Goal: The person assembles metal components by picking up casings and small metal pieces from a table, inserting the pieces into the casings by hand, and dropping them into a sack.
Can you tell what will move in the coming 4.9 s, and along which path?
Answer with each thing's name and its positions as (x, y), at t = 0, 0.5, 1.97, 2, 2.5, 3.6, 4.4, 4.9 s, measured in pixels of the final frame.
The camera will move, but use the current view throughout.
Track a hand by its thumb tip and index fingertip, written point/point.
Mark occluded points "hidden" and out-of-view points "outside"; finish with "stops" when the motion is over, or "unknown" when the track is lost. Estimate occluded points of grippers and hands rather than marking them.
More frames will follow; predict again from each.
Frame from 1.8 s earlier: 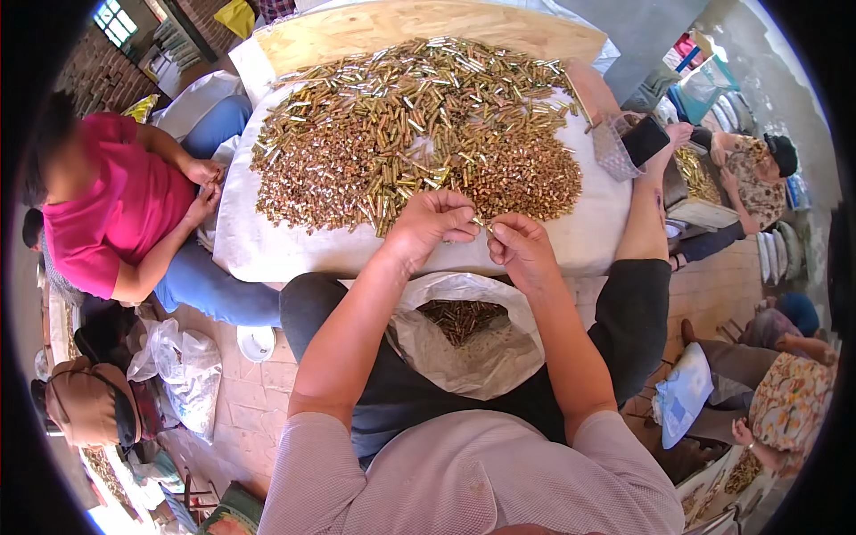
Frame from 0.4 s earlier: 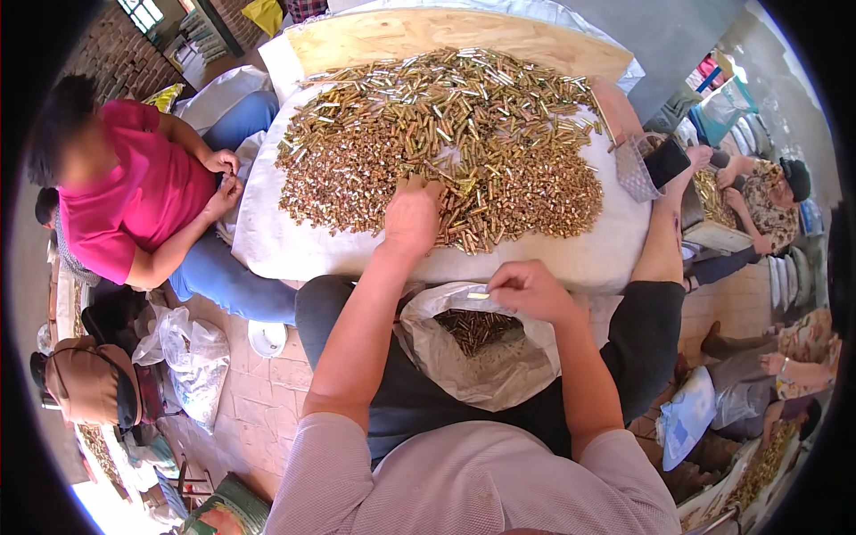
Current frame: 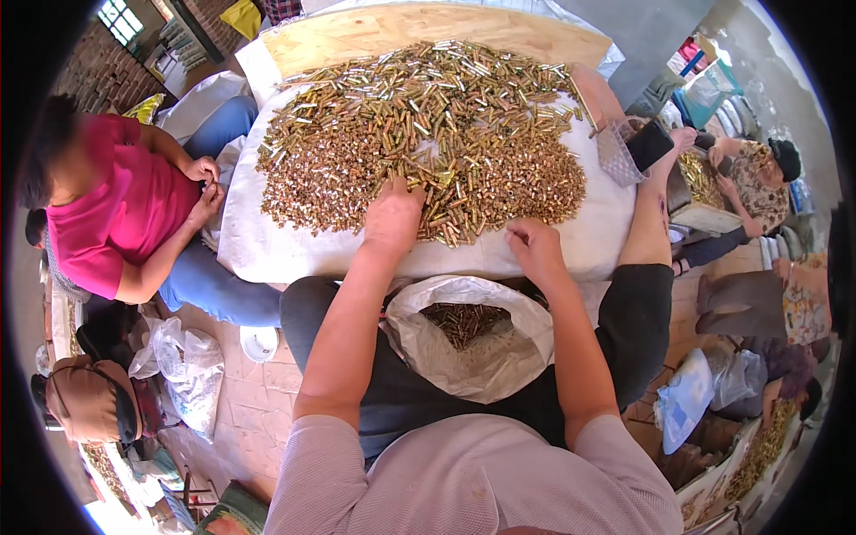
brass casing: hidden hidden (491, 230) (491, 230) (502, 231) (515, 232) hidden hidden
left hand: (407, 211)/(411, 202) (414, 204)/(415, 199) (486, 221)/(486, 216) (486, 222)/(487, 217) (490, 223)/(489, 219) (504, 227)/(505, 225) (465, 211)/(466, 209) (480, 254)/(485, 255)
right hand: (508, 239)/(510, 230) (504, 230)/(505, 224) (509, 223)/(505, 229) (509, 223)/(506, 229) (516, 223)/(511, 229) (533, 225)/(523, 230) (506, 238)/(503, 235) (507, 239)/(506, 234)

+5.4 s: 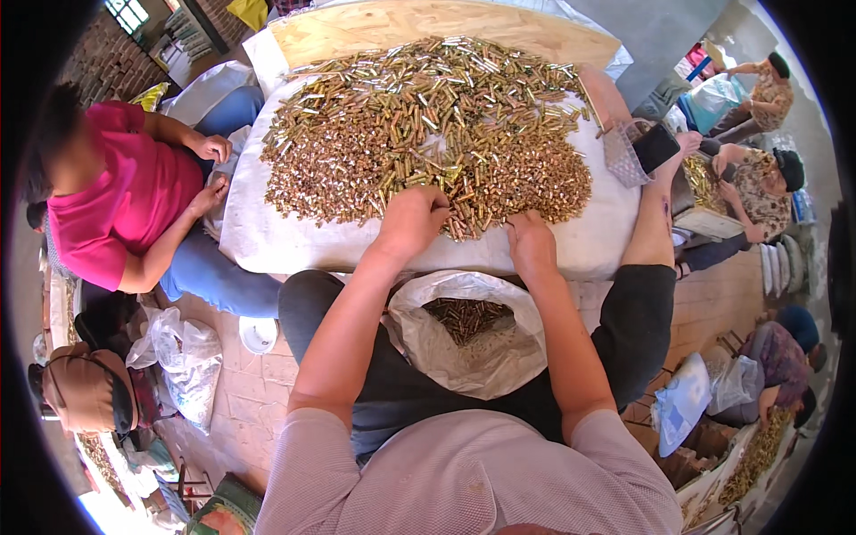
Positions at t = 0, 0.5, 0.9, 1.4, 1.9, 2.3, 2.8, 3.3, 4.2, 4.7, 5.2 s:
brass casing: hidden hidden hidden (493, 220) (498, 226) (501, 226) (507, 230) (514, 234) (520, 227) hidden hidden
left hand: (445, 212)/(444, 209) (436, 220)/(437, 215) (457, 212)/(455, 205) (485, 222)/(488, 218) (490, 224)/(492, 223) (492, 221)/(494, 221) (497, 225)/(502, 224) (503, 227)/(506, 227) (508, 221)/(514, 222) (446, 215)/(450, 208) (447, 231)/(452, 225)
right hand: (510, 227)/(513, 221) (511, 232)/(513, 229) (517, 233)/(515, 234) (513, 219)/(508, 217) (515, 225)/(511, 223) (516, 226)/(512, 225) (521, 232)/(519, 229) (523, 234)/(519, 230) (537, 225)/(527, 218) (496, 265)/(491, 262) (510, 230)/(501, 224)

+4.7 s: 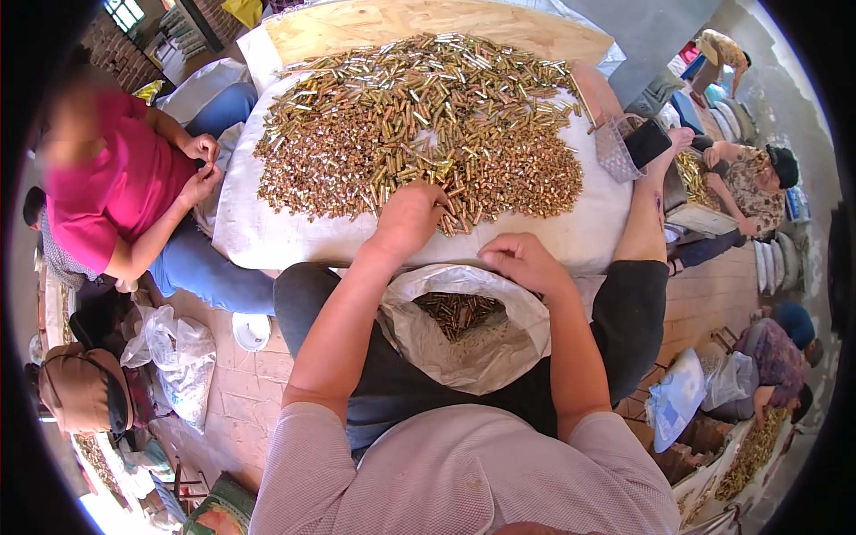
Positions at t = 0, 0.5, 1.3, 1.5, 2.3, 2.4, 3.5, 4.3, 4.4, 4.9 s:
left hand: (438, 210)/(441, 202) (439, 226)/(444, 220) (470, 204)/(475, 203) (479, 217)/(485, 213) (491, 223)/(495, 223) (489, 223)/(493, 222) (445, 225)/(451, 222) (476, 225)/(478, 218) (479, 226)/(484, 220) (486, 226)/(490, 225)
right hand: (488, 259)/(483, 256) (502, 225)/(492, 219) (502, 226)/(499, 218) (513, 219)/(509, 211) (508, 229)/(506, 221) (509, 229)/(506, 221) (497, 232)/(498, 226) (505, 218)/(500, 219) stops

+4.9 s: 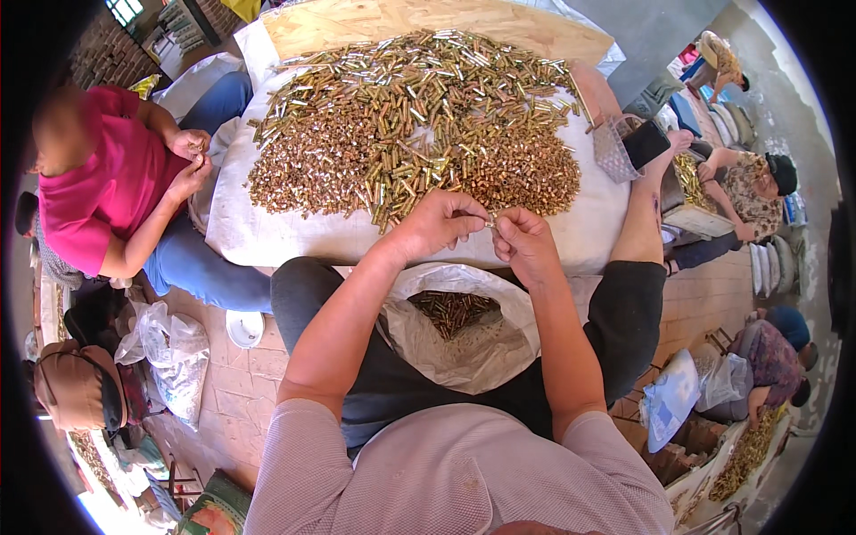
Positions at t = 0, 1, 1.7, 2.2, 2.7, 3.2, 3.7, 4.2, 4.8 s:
brass casing: hidden hidden hidden (454, 189) (481, 214) (486, 222) (491, 223) (504, 230) hidden
left hand: (481, 224)/(486, 223) (406, 205)/(411, 201) (408, 209)/(412, 201) (453, 199)/(453, 187) (474, 223)/(483, 211) (479, 225)/(486, 220) (482, 224)/(486, 218) (495, 227)/(503, 222) (410, 204)/(415, 195)
right hand: (504, 218)/(501, 220) (485, 245)/(485, 246) (502, 220)/(500, 218) (500, 223)/(502, 220) (500, 220)/(499, 215) (500, 222)/(499, 218) (505, 219)/(502, 220) (517, 223)/(515, 223) (484, 240)/(485, 235)

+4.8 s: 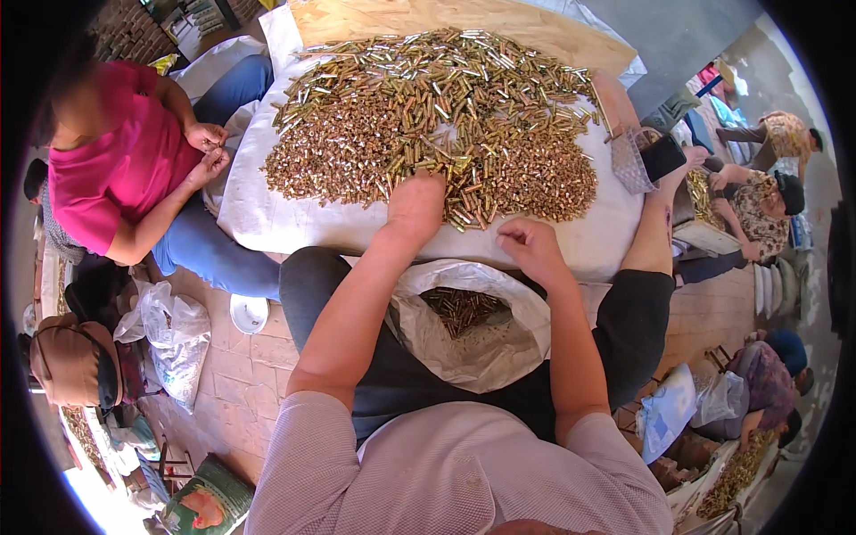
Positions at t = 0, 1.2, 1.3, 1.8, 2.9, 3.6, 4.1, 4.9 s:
brass casing: hidden hidden hidden hidden hidden (472, 189) (485, 191) (502, 223)
left hand: (428, 199)/(434, 191) (493, 209)/(488, 208) (493, 209)/(489, 208) (497, 212)/(492, 212) (425, 194)/(427, 186) (461, 190)/(455, 186) (485, 198)/(488, 187) (501, 214)/(504, 206)
right hand: (500, 241)/(501, 236) (518, 221)/(513, 218) (518, 221)/(513, 218) (518, 224)/(518, 219) (524, 226)/(523, 218) (520, 219)/(514, 204) (533, 216)/(530, 202) (512, 222)/(505, 213)

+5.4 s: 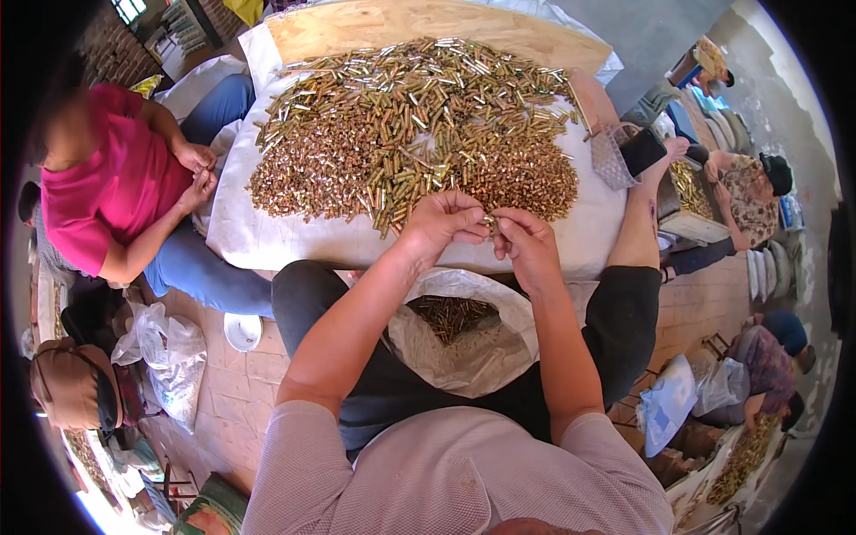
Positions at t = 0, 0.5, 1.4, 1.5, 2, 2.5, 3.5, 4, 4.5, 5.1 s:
brass casing: (488, 221) (492, 222) (493, 224) (493, 223) (503, 233) hidden hidden hidden hidden hidden
brass casing: hidden hidden hidden hidden hidden hidden (473, 213) (488, 222) (489, 226) (498, 228)
left hand: (480, 211)/(480, 207) (478, 209)/(479, 210) (487, 218)/(485, 216) (485, 217)/(483, 215) (495, 225)/(494, 223) (428, 202)/(420, 202) (466, 196)/(468, 193) (479, 209)/(478, 207) (482, 213)/(480, 212) (488, 212)/(487, 211)
right hand: (503, 222)/(498, 210) (514, 219)/(509, 206) (505, 227)/(500, 221) (505, 226)/(500, 219) (514, 230)/(514, 232) (492, 266)/(491, 262) (491, 236)/(490, 235) (505, 223)/(500, 222) (504, 225)/(500, 220) (517, 222)/(512, 220)

